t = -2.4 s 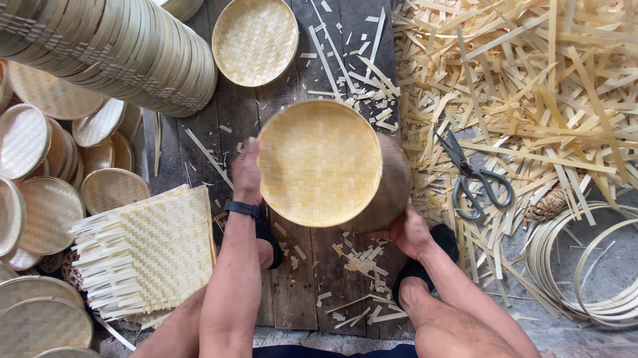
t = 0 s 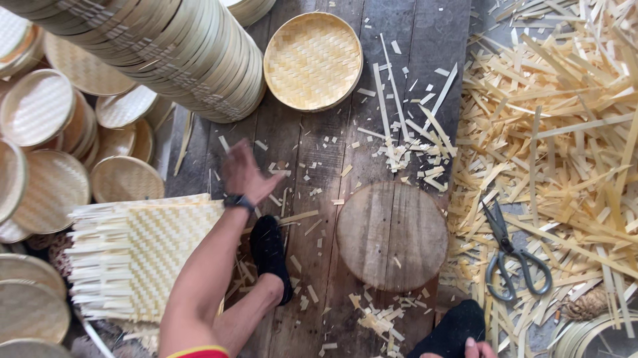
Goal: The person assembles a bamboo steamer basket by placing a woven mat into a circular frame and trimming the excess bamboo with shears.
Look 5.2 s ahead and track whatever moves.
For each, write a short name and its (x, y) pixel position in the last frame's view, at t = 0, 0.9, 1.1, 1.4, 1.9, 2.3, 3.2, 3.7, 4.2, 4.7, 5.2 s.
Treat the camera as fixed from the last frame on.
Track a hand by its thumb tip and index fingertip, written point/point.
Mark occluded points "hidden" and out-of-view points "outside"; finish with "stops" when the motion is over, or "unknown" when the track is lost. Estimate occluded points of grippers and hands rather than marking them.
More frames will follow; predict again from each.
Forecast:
pale woven bamboo mat with long fringe: (155, 257) (163, 221) (170, 181) (358, 218) (388, 223) (393, 222) (409, 212) stops
yellow woven bamboo mat: hidden (203, 190) (210, 213) (217, 212) stops
thin bamboo hoop: hidden hidden hidden hidden hidden hidden hidden outside outside outside (435, 299)
left hand: (283, 174)/(243, 141) (147, 190)/(145, 201) (179, 194)/(182, 204) (369, 293)/(369, 293) (338, 232)/(322, 216) (338, 224)/(331, 216) (389, 297)/(419, 253) (469, 252)/(465, 223) (427, 286)/(449, 298) (423, 265)/(414, 310) (348, 215)/(362, 226)
right hand: (469, 326)/(468, 340) (464, 327)/(462, 341) (468, 326)/(465, 339) (488, 288)/(462, 279) (451, 250)/(454, 245) (451, 254)/(453, 251) outside outside (478, 342)/(498, 326) (424, 325)/(425, 315) (571, 265)/(529, 267)

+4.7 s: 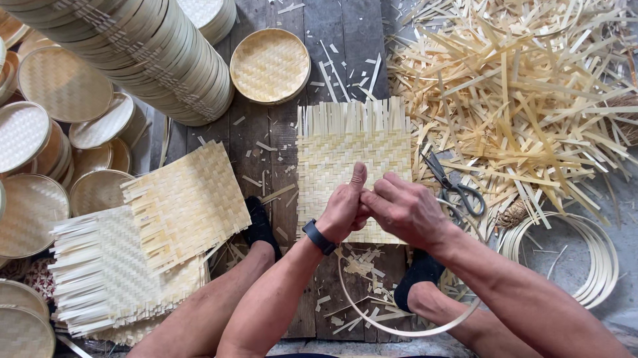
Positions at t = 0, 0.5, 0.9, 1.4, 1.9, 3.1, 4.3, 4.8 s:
thin bamboo hoop: (409, 266) (375, 196) (379, 209) (386, 226) (378, 214) (347, 173) (351, 186) (353, 187)
left hand: (359, 165)/(362, 205) (301, 151)/(313, 158) (341, 146)/(334, 164) (349, 163)/(345, 184) (332, 159)/(329, 176) (292, 168)/(294, 167) (307, 189)/(303, 188) (309, 192)/(302, 189)
right hand: (368, 204)/(367, 194) (447, 139)/(427, 153) (426, 152)/(414, 171) (355, 174)/(392, 179) (396, 154)/(398, 174) (399, 167)/(400, 163) (394, 178)/(399, 175) (397, 181)/(401, 176)

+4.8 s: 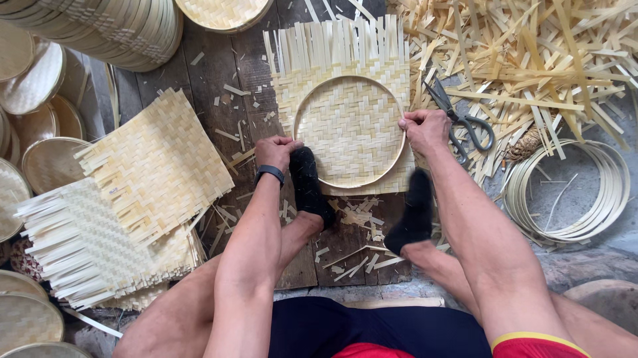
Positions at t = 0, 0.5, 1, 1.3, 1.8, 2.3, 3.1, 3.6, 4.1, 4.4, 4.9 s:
pale woven bamboo mat with long fringe: (346, 117) (346, 117) (351, 104) (352, 98) (349, 120) (345, 119) (338, 124) (339, 125) (339, 125) (337, 131) (351, 126)
thin bamboo hoop: (350, 131) (342, 130) (353, 136) (344, 128) (340, 131) (340, 125) (337, 126) (341, 128) (341, 128) (339, 133) (349, 134)
left hand: (299, 144)/(291, 141) (301, 105)/(295, 109) (343, 68)/(341, 69) (343, 56)/(343, 59) (346, 55)/(339, 66) (342, 50)/(337, 64) (315, 65)/(311, 78) (285, 85)/(285, 89) (275, 124)/(278, 135) (279, 116)/(287, 120) (280, 110)/(301, 110)
right hand: (402, 121)/(407, 115) (357, 144)/(373, 110) (325, 180)/(327, 142) (325, 163)/(329, 137) (361, 58)/(363, 64) (383, 44)/(393, 49) (382, 53)/(382, 85) (450, 72)/(440, 78) (441, 137)/(448, 136) (388, 126)/(396, 129) (420, 116)/(413, 127)

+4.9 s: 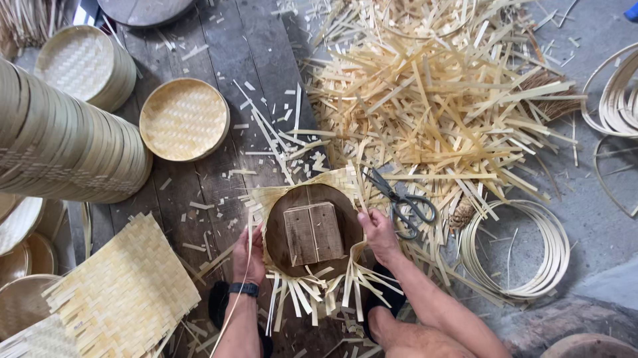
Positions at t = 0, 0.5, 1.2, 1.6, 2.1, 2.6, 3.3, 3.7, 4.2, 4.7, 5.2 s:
round wooden mold: (312, 232) (314, 248) (308, 232) (307, 238) (312, 234) (314, 232) (315, 235) (311, 235) (310, 240) (313, 243) (312, 245)
pale woven bamboo mat with long fringe: (314, 224) (316, 240) (307, 238) (307, 240) (312, 235) (312, 236) (310, 240) (305, 240) (303, 245) (307, 249) (306, 250)
thin bamboo hoop: (312, 232) (313, 249) (307, 237) (307, 242) (312, 237) (312, 235) (312, 239) (308, 239) (307, 244) (310, 247) (310, 249)
large metal shears: (398, 201) (398, 201) (391, 207) (392, 215) (369, 220) (362, 212) (367, 212) (375, 210) (360, 215) stops
left hand: (242, 227)/(262, 223) (285, 220)/(261, 214) (329, 248)/(290, 210) (324, 265)/(310, 211) (343, 240)/(303, 209) (342, 248)/(315, 207) (334, 265)/(330, 215) (340, 240)/(296, 214) (339, 244)/(303, 211) (340, 258)/(317, 215) (336, 250)/(286, 222)
right hand: (363, 212)/(361, 221) (435, 183)/(434, 185) (404, 235)/(412, 210) (401, 244)/(408, 236) (372, 231)/(386, 226) (376, 220)/(388, 215) (369, 217)/(384, 206) (383, 217)/(395, 210) (367, 227)/(380, 211) (370, 222)/(384, 217) (372, 224)/(380, 213)

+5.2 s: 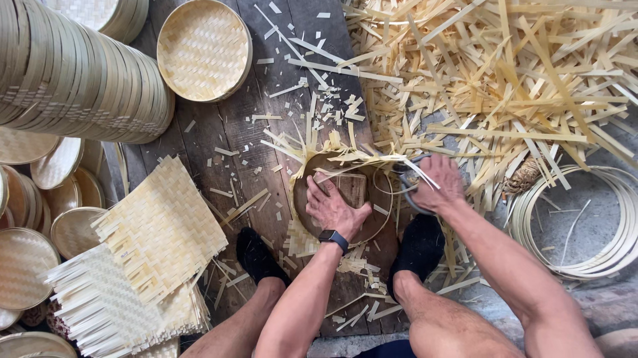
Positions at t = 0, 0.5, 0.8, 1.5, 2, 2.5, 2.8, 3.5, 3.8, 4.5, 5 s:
large metal shears: (407, 169) (407, 178) (407, 181) (399, 176) (397, 178) (397, 174) (397, 173) (409, 179) (394, 173) (403, 173) (413, 166)
left hand: (369, 206)/(315, 172) (366, 212)/(319, 170) (367, 208)/(317, 172) (362, 224)/(336, 169) (368, 201)/(326, 173) (365, 220)/(345, 175) (359, 230)/(355, 180) (368, 211)/(338, 170) (369, 218)/(344, 172) (357, 230)/(362, 195) (354, 238)/(368, 208)
right hand: (416, 181)/(427, 168) (422, 194)/(432, 179) (419, 190)/(436, 187) (411, 170)/(421, 165) (407, 182)/(421, 175) (417, 183)/(426, 172) (418, 168)/(426, 160) (420, 181)/(429, 175) (407, 172)/(417, 165) (412, 182)/(427, 175) (424, 176)/(437, 178)

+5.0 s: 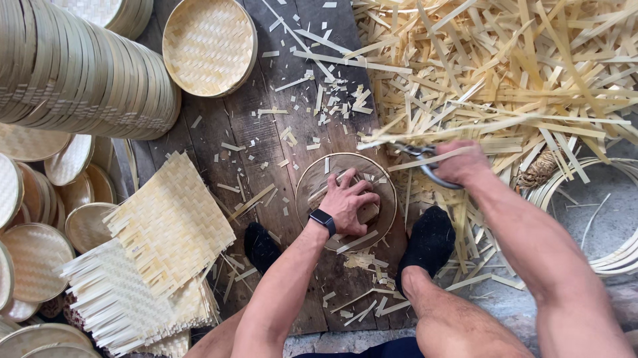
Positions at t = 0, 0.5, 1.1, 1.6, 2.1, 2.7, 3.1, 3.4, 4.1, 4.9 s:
round wooden mold: (346, 202) (347, 199) (348, 198) (357, 195) (357, 195) (357, 195) (353, 198) (355, 202) (349, 204) (354, 194)
large metal shears: (424, 156) (470, 210) (479, 133) (457, 180) (470, 184) (450, 177) (466, 165) stops
pile of bamboo offcuts: (503, 75) (503, 75) (530, 51) (522, 65) stops
loose bamboo strip: hidden hidden hidden (388, 144) (352, 52) (447, 76) stops
left hand: (362, 230)/(376, 200) (364, 227)/(375, 198) (371, 222)/(375, 201) (431, 185)/(426, 153) (444, 89)/(421, 60) (459, 143)/(450, 147) (368, 140)/(362, 135) (377, 159)/(366, 153) (311, 175)/(305, 172) (318, 217)/(324, 218)
right hand: (435, 166)/(449, 169) (463, 222)/(487, 220) (482, 160)/(489, 163) (458, 215)/(446, 210) (484, 219)/(449, 207) (447, 196)/(460, 190) (452, 195)/(475, 176) (397, 192)/(402, 188) (395, 201)/(400, 196) (393, 208)/(393, 211)

